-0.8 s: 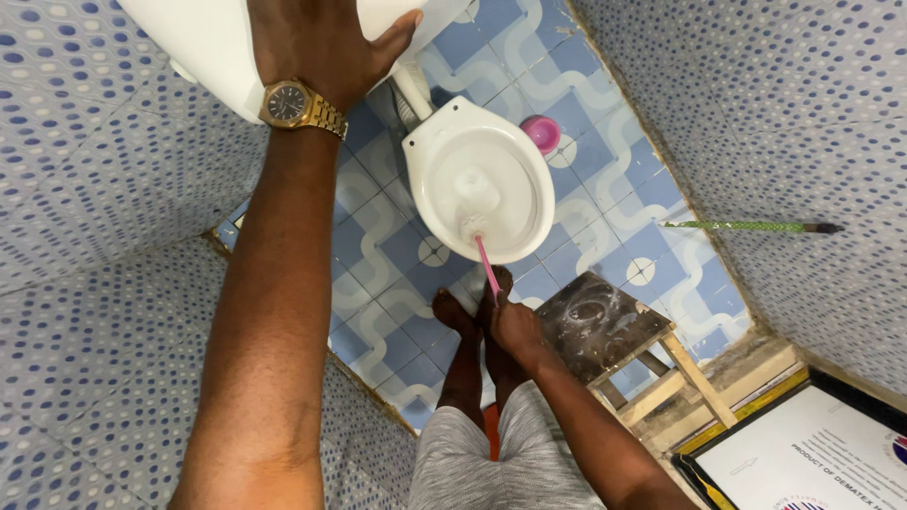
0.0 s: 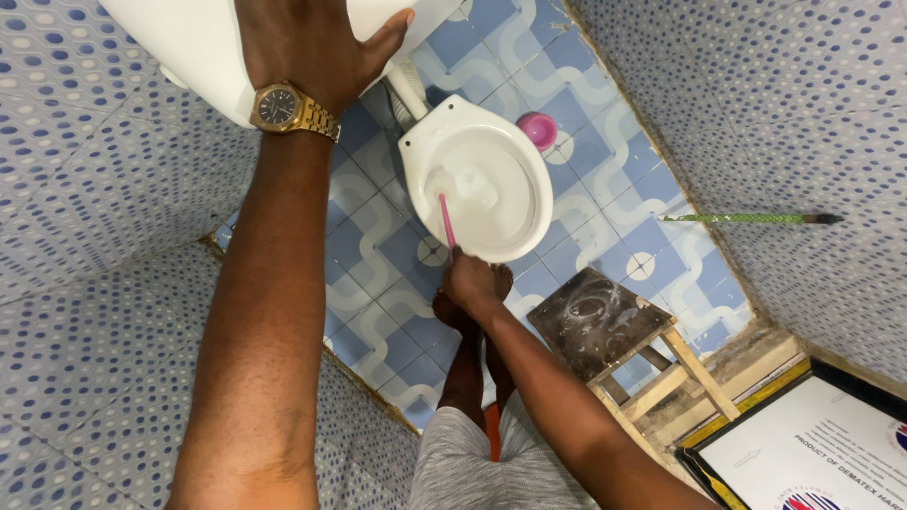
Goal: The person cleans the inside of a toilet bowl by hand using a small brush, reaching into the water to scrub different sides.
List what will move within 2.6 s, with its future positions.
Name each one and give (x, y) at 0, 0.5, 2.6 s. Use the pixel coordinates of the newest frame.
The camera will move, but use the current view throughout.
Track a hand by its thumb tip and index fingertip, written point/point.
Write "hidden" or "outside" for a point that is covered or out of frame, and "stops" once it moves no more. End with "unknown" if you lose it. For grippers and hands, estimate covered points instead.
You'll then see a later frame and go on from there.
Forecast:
pink-handled toilet brush: (446, 218) (450, 213) (501, 150)
left hand: (398, 14)/outside (400, 13)/outside (382, 23)/outside
right hand: (450, 267)/(456, 255) (465, 253)/(465, 244) (536, 167)/(532, 164)

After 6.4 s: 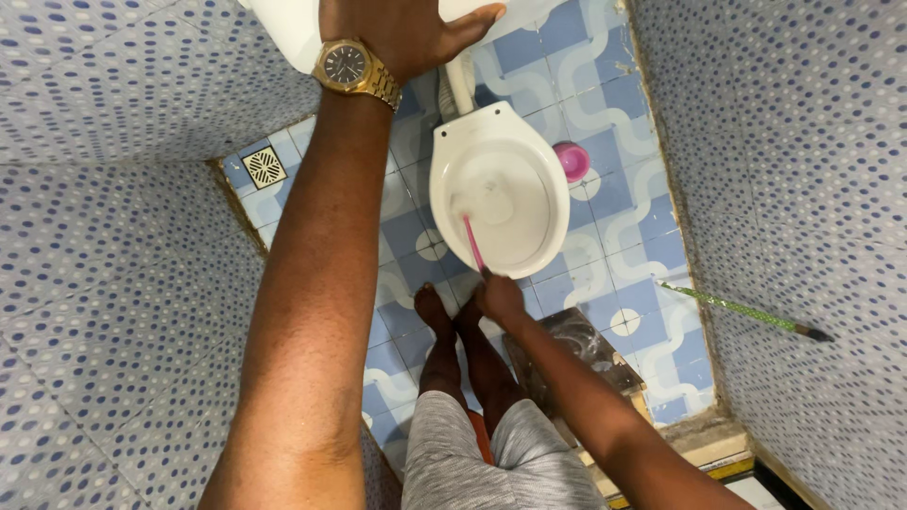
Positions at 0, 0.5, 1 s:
pink-handled toilet brush: (472, 239) (519, 253) (478, 248)
right hand: (482, 286)/(484, 275) (538, 296)/(534, 280) (495, 297)/(493, 283)

